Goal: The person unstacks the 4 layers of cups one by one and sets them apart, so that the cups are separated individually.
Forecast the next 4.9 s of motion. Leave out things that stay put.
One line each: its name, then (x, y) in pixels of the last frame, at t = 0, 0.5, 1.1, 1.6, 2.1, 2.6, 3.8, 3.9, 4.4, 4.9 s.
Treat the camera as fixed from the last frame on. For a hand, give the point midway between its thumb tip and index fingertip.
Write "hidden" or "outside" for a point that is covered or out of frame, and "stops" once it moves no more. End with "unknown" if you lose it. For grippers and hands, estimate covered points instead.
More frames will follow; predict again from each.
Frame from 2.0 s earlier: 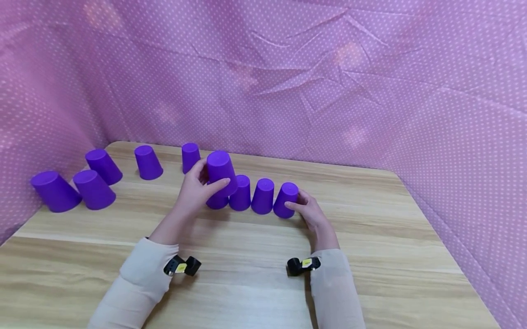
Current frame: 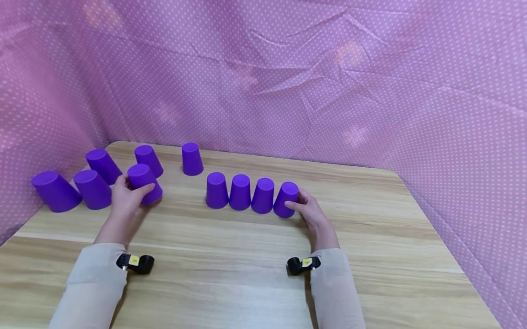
left hand: (139, 177) (135, 177) (133, 177) (132, 174) (127, 166) (126, 157) (200, 173) (203, 175) (212, 179) (214, 182)

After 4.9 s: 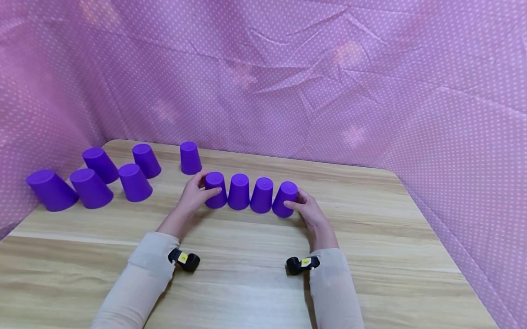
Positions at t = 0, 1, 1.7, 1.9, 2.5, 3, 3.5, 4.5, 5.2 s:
purple plastic cup: (216, 190) (215, 173) (219, 158) (220, 155) (224, 154) stops
left hand: (213, 181) (211, 164) (214, 149) (216, 146) (221, 145) (222, 147) (222, 149) (222, 147) (217, 143)

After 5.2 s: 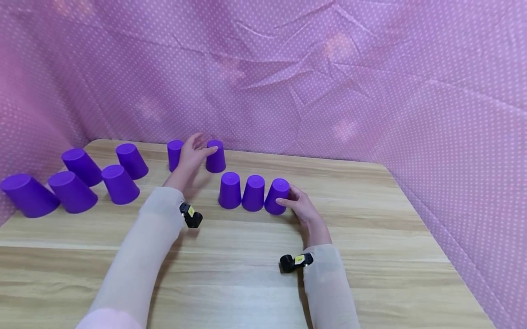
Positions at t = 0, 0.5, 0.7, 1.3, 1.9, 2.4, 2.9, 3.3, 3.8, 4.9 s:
purple plastic cup: (230, 190) (230, 190) (230, 190) (230, 190) (230, 190) (229, 190) (226, 190) (218, 191) (198, 194) (120, 214)
left hand: (205, 141) (203, 152) (209, 157) (222, 168) (226, 178) (227, 181) (223, 181) (215, 181) (192, 184) (112, 205)

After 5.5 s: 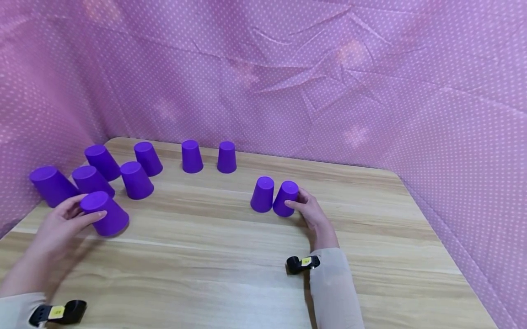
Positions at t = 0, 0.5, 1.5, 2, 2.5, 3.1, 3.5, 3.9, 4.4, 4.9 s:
left hand: (95, 205) (89, 209) (80, 198) (82, 181) (118, 184) (196, 180) (228, 180) (242, 183) (254, 183) (259, 185)

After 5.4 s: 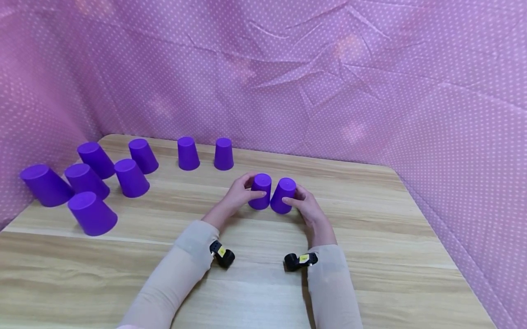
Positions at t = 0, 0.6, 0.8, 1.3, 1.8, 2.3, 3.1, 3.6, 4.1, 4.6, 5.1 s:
purple plastic cup: (260, 191) (256, 191) (251, 189) (225, 185) (201, 184) (184, 188) (167, 195) stops
left hand: (259, 183) (254, 183) (249, 181) (222, 177) (196, 176) (179, 179) (161, 186) stops

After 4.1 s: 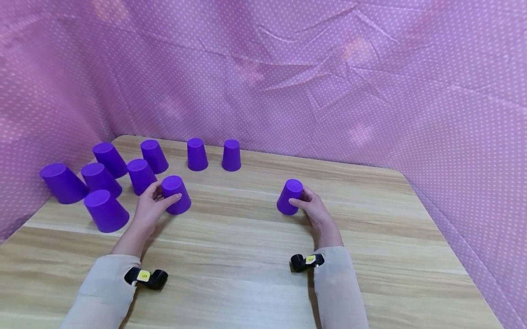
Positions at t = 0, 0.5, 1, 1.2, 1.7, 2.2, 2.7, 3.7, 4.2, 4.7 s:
purple plastic cup: (290, 196) (290, 197) (282, 189) (278, 180) (261, 174) (247, 173) (225, 172) (212, 178) (211, 177) hidden
right hand: (287, 193) (287, 192) (280, 182) (276, 174) (258, 167) (244, 166) (221, 166) (208, 170) (208, 171) unknown

